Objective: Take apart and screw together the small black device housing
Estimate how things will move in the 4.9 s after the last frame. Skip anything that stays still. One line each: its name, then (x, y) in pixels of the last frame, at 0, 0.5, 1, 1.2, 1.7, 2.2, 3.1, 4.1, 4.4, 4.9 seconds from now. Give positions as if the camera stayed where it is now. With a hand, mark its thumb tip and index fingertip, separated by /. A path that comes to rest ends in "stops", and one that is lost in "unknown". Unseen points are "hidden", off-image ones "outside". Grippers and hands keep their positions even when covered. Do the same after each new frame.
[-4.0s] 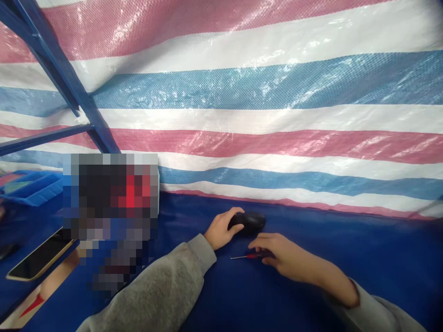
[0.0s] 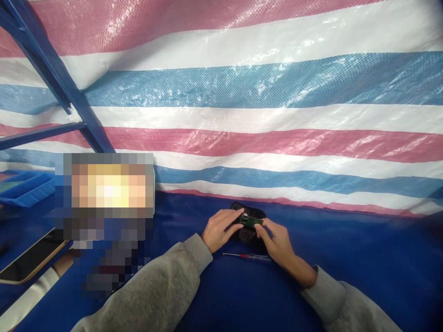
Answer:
right hand: (258, 226)/(259, 236) (256, 226)/(259, 236) (259, 225)/(253, 227) (254, 228)/(252, 212) (254, 228)/(251, 213) (256, 226)/(259, 240) (253, 228)/(253, 214) (254, 228)/(253, 212) (257, 225)/(254, 228) (258, 223)/(256, 234)

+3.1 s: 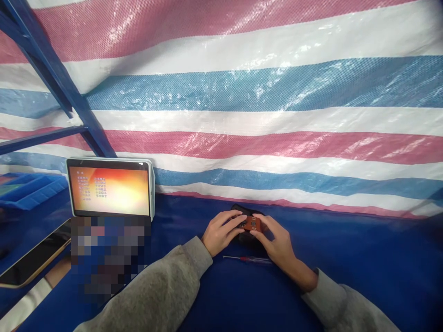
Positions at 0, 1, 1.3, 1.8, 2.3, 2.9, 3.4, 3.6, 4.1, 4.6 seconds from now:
small green and brown circuit board: (252, 224) (248, 223) (249, 226) (250, 224) (247, 234) stops
left hand: (241, 230)/(246, 217) (242, 229)/(244, 212) (243, 232)/(247, 216) (241, 229)/(246, 219) (242, 233)/(246, 225) (242, 235)/(245, 226) (242, 234)/(244, 227) (243, 235)/(244, 228) stops
right hand: (253, 230)/(253, 217) (254, 230)/(253, 214) (257, 228)/(253, 230) (258, 226)/(256, 236) (265, 222)/(260, 230) stops

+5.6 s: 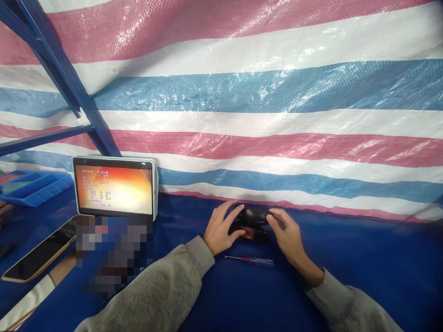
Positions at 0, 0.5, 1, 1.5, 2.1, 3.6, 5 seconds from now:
small screwdriver with red and clear handle: (249, 260) (249, 260) (249, 260) (249, 260) (249, 260) (249, 260) (255, 212)
black mouse top cover: (252, 217) (249, 223) (250, 228) (249, 228) (248, 229) (249, 232) hidden
black mouse base: (252, 237) (250, 236) (249, 237) (249, 236) (248, 237) (249, 226) (245, 225)
left hand: (244, 230)/(243, 207) (245, 233)/(245, 212) (243, 241)/(248, 210) (242, 241)/(247, 211) (243, 242)/(247, 211) (247, 237)/(251, 220) (239, 221)/(240, 215)
right hand: (268, 216)/(267, 214) (256, 232)/(256, 210) (256, 236)/(251, 218) (254, 237)/(247, 221) (254, 236)/(246, 220) (258, 227)/(253, 218) (265, 209)/(262, 211)

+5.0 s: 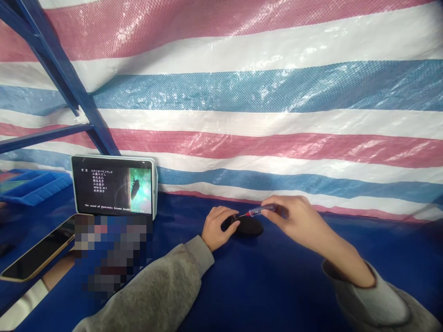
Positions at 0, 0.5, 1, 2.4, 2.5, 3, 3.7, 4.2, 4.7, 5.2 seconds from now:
small screwdriver with red and clear handle: (255, 212) (255, 209) (253, 208) (268, 210) (267, 210) (267, 213) stops
left hand: (239, 221)/(240, 215) (235, 215)/(236, 215) (233, 216)/(233, 215) (248, 238)/(253, 223) stops
right hand: (265, 209)/(262, 211) (266, 205)/(265, 209) (265, 206)/(263, 209) (264, 200)/(271, 206) (262, 201)/(270, 207) (264, 201)/(267, 205) (272, 207)/(265, 206) (269, 206)/(265, 207) (267, 206)/(264, 209) (264, 204)/(267, 205)

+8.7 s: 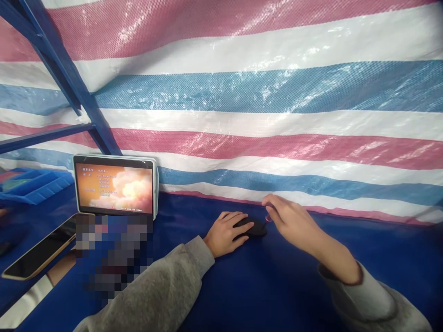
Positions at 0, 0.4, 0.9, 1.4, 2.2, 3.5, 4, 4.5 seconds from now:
right hand: (269, 206)/(263, 207) (264, 207)/(266, 211) (266, 206)/(266, 209) (270, 206)/(263, 205) (266, 207)/(264, 206) (264, 203)/(260, 196) (272, 200)/(262, 197) (266, 204)/(263, 199)

